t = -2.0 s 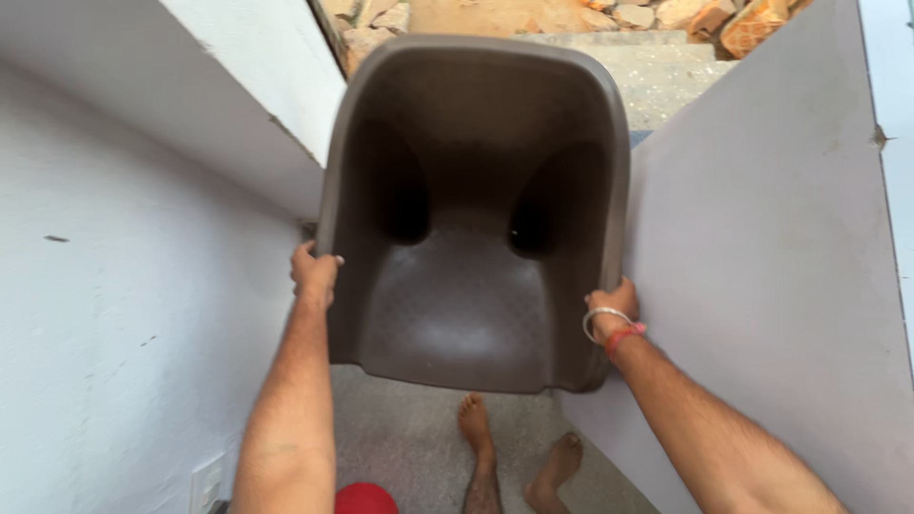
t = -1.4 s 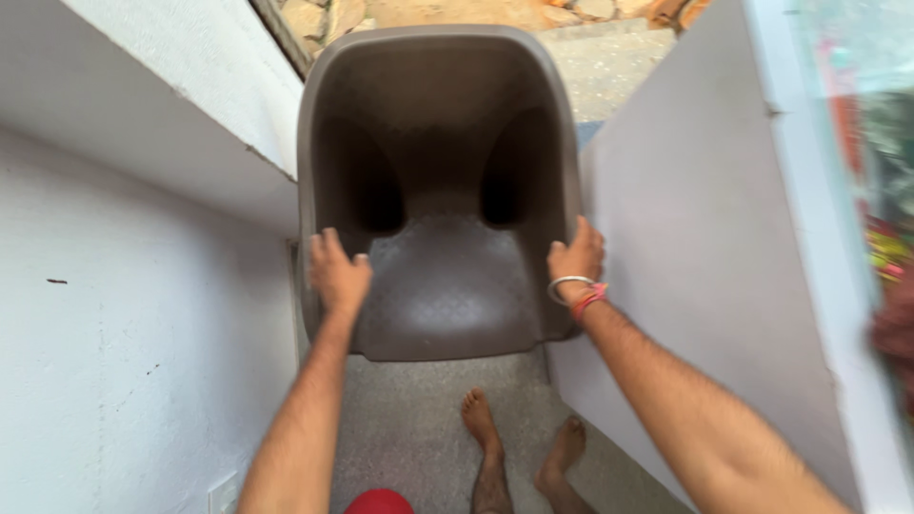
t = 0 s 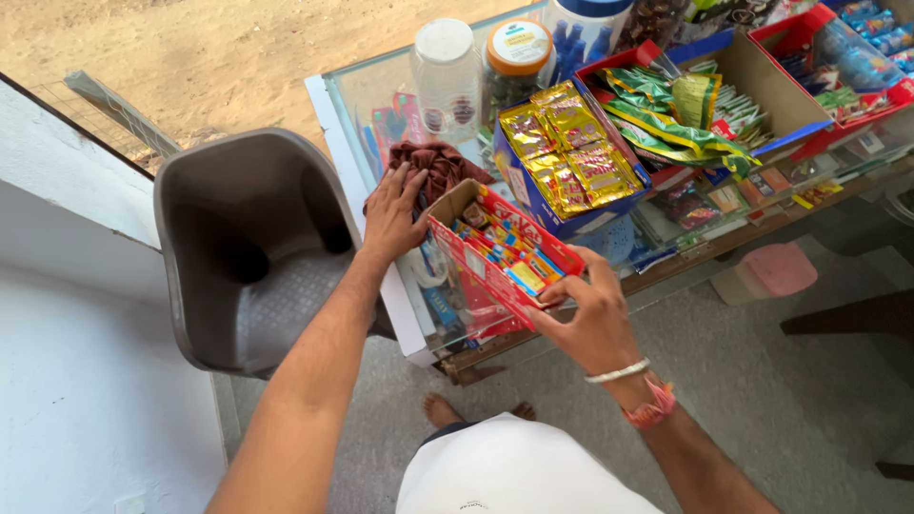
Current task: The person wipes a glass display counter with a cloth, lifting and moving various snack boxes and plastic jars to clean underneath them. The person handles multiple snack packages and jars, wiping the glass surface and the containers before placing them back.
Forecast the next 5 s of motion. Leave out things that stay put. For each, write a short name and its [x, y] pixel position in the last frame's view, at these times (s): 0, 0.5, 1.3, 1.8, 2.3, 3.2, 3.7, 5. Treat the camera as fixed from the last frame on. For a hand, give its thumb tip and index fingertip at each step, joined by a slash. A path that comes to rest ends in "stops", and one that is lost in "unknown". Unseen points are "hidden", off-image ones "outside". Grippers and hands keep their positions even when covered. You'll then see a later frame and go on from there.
maroon cloth: [428, 174] [440, 199] [381, 143] [403, 202] [441, 184] [474, 263] [403, 236] [464, 181]
red KitKat box: [503, 254] [544, 186] [533, 71] [571, 85] [581, 111] [584, 119] [589, 127] [607, 122]
left hand: [430, 211]/[422, 171] [454, 238]/[457, 199] [422, 156]/[414, 118] [440, 217]/[433, 185] [476, 190]/[460, 162] [507, 288]/[509, 262] [434, 257]/[431, 227] [512, 188]/[496, 160]
right hand: [532, 315]/[550, 299] [570, 269]/[590, 251] [568, 144]/[591, 99] [593, 115]/[621, 75] [604, 121]/[631, 77] [605, 153]/[634, 111] [616, 159]/[645, 113] [660, 178]/[685, 134]

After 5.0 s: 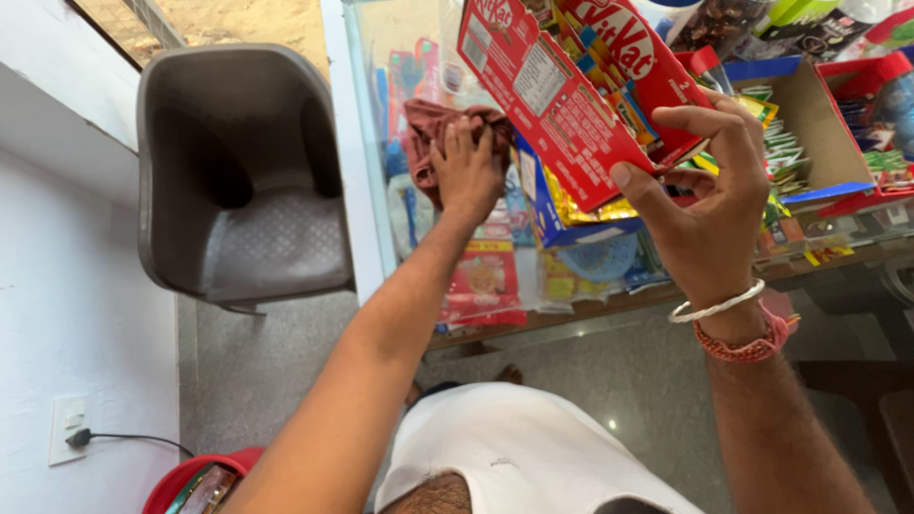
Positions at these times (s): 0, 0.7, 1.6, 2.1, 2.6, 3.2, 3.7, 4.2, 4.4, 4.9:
maroon cloth: [454, 143] [453, 287] [465, 263] [477, 259] [477, 245] [492, 244] [496, 243] [498, 259] [492, 254] [483, 279]
red KitKat box: [578, 86] [394, 131] [381, 111] stops
blue box of gold packets: [571, 207] [571, 207] [571, 207] [585, 156] [588, 168] [585, 173] [586, 176] [592, 179] [593, 185] [589, 178]
left hand: [496, 157]/[484, 123] [498, 306]/[501, 271] [500, 293]/[500, 255] [486, 290]/[494, 252] [484, 259]/[482, 218] [514, 268]/[508, 203] [496, 261]/[507, 206] [499, 269]/[497, 218] [500, 273]/[493, 219] [485, 223]/[480, 185]
right hand: [621, 163]/[663, 114] [384, 196]/[420, 184] [633, 204]/[656, 197] [644, 213]/[639, 218] [636, 226]/[627, 221] [622, 228]/[612, 212] [617, 224]/[610, 209] [638, 230]/[625, 228] [646, 242]/[632, 238] [663, 257]/[643, 240]

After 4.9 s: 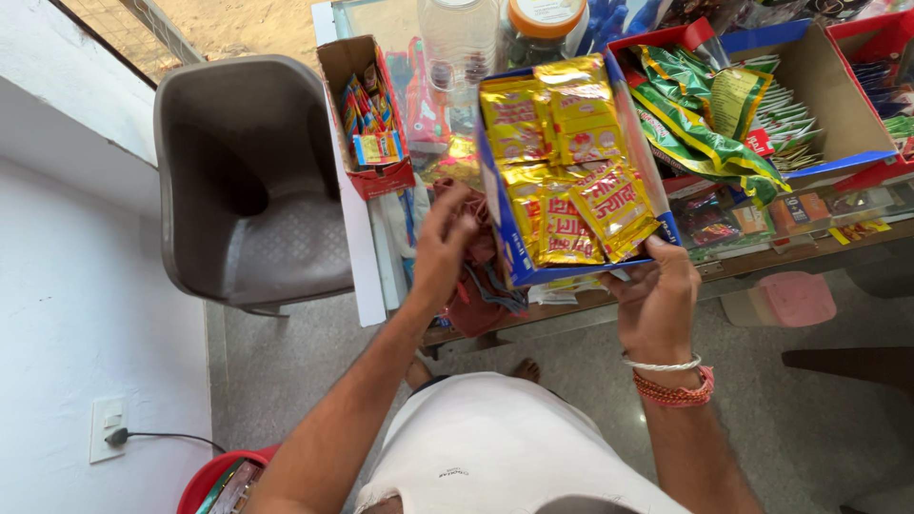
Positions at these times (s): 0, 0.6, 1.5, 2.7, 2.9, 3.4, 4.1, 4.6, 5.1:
maroon cloth: [474, 271] [474, 271] [474, 271] [501, 129] [532, 135] [523, 243] [603, 197] stops
blue box of gold packets: [568, 168] [430, 144] [366, 64] [307, 82] [317, 85] [432, 111] [519, 190] [493, 187] [475, 180]
left hand: [477, 221]/[472, 183] [391, 202]/[335, 159] [310, 121]/[273, 80] [229, 115]/[230, 66] [239, 116]/[244, 70] [346, 126]/[382, 96] [464, 229]/[455, 160] [455, 213]/[429, 170] [477, 207]/[423, 166]
right hand: [658, 244]/[638, 228] [547, 193]/[520, 169] [522, 123]/[496, 104] [463, 159]/[459, 139] [507, 158]/[499, 130] [474, 268]/[462, 234] [609, 174]/[564, 170] [556, 166]/[513, 164] [543, 183]/[531, 155]

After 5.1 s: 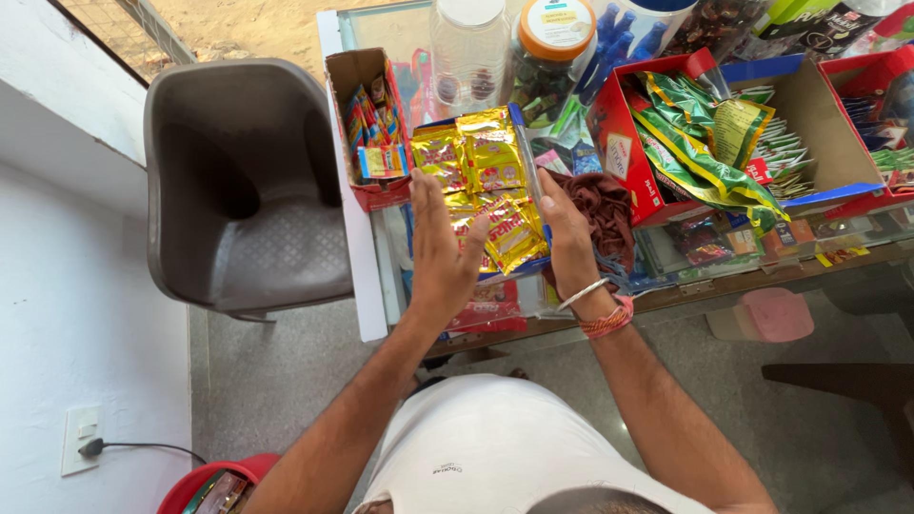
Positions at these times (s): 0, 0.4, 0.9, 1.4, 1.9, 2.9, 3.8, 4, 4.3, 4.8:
maroon cloth: [600, 221] [600, 221] [600, 221] [620, 244] [645, 248] [717, 301] [792, 282] [754, 257] [697, 196] [627, 154]
blue box of gold packets: [478, 193] [466, 174] [465, 173] [479, 178] [530, 182] stops
red box of green and yellow pouches: [683, 140] [683, 140] [683, 140] [683, 140] [683, 140] [683, 140] [645, 117] [611, 79] [566, 40] [544, 46]
left hand: [481, 221]/[427, 178] [495, 214]/[438, 166] [482, 202]/[418, 155] [492, 208]/[429, 154] [550, 230]/[497, 150] [672, 265]/[662, 192] [685, 200]/[691, 159] [690, 153]/[683, 121] [718, 89]/[733, 39] [676, 109]/[679, 59]
right hand: [547, 198]/[534, 169] [514, 191]/[532, 153] [509, 181]/[531, 145] [558, 198]/[564, 168] [574, 240]/[578, 221] [618, 277]/[626, 259] [641, 276]/[640, 258] [599, 265]/[602, 233] [577, 204]/[574, 171] [523, 174]/[520, 149]

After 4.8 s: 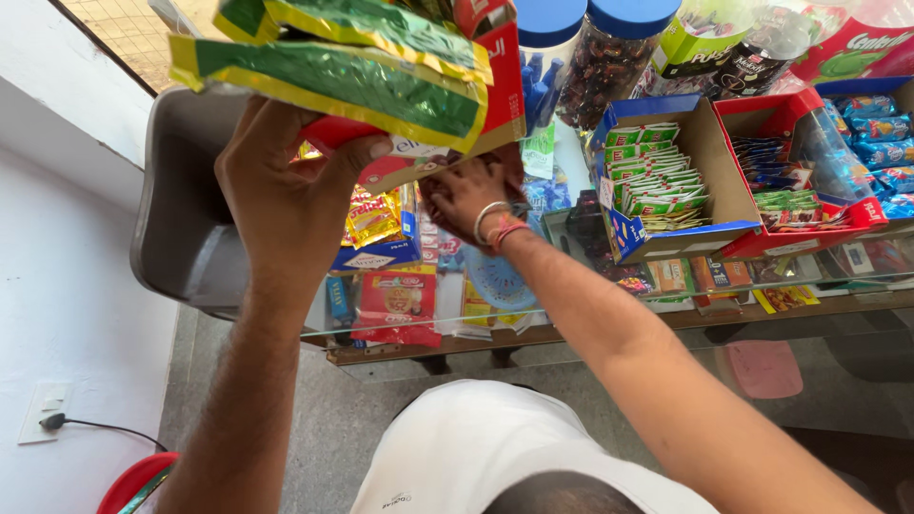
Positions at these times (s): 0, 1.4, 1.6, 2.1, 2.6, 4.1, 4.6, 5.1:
maroon cloth: [478, 183] [593, 291] [593, 293] [575, 251] [571, 181] [603, 252] [621, 212] [616, 179]
red box of green and yellow pouches: [378, 79] [506, 199] [501, 198] [482, 207] [487, 209] [468, 208] stops
blue box of small green sachets: [668, 178] [668, 178] [668, 178] [668, 178] [668, 178] [617, 88] [592, 71] [587, 59]
left hand: [386, 137]/[355, 93] [485, 265]/[483, 239] [471, 264]/[470, 238] [448, 276]/[446, 248] [443, 283]/[445, 257] [588, 144]/[573, 123] [571, 125]/[553, 119] [569, 123]/[549, 119]
right hand: [437, 197]/[440, 174] [546, 291]/[551, 270] [552, 291]/[553, 272] [538, 236]/[544, 216] [542, 180]/[547, 159] [559, 258]/[562, 227] [586, 203]/[591, 189] [580, 158]/[588, 150]

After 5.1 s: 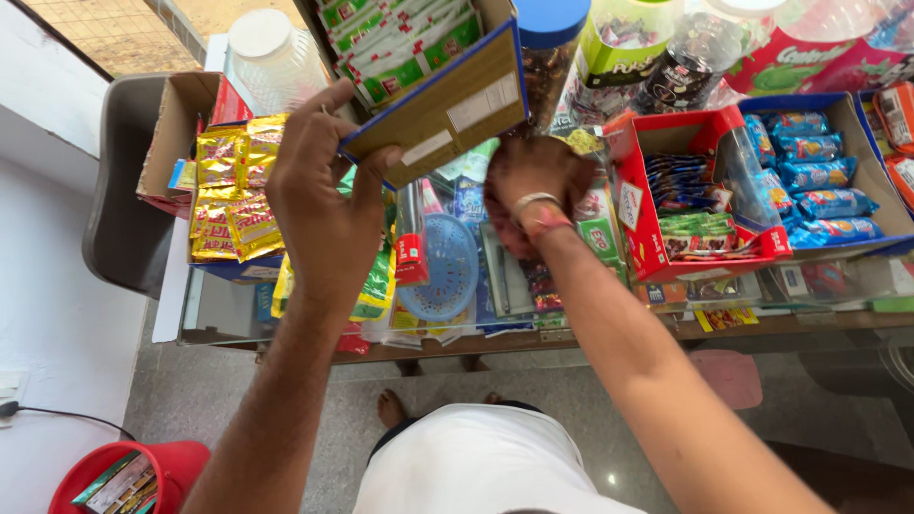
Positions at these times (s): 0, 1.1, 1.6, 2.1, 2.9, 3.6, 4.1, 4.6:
maroon cloth: [540, 186] [563, 177] [506, 274] [575, 305] [577, 304] [557, 271] [552, 218] [630, 167]
blue box of small green sachets: [424, 71] [462, 109] [484, 132] [497, 203] [496, 219] stops
red box of dark blue and green sachets: [693, 190] [693, 190] [693, 190] [693, 190] [693, 190] [739, 127] [640, 67] [611, 66]
left hand: [394, 143]/[364, 140] [440, 194]/[411, 184] [461, 215]/[438, 202] [470, 282]/[466, 259] [503, 291]/[508, 264] [658, 235]/[662, 216] [605, 158]/[569, 161] [583, 179]/[551, 179]
right hand: [504, 162]/[514, 153] [516, 155]/[531, 130] [457, 267]/[475, 231] [539, 288]/[553, 257] [549, 290]/[554, 263] [533, 267]/[539, 240] [512, 218]/[519, 184] [582, 169]/[594, 143]

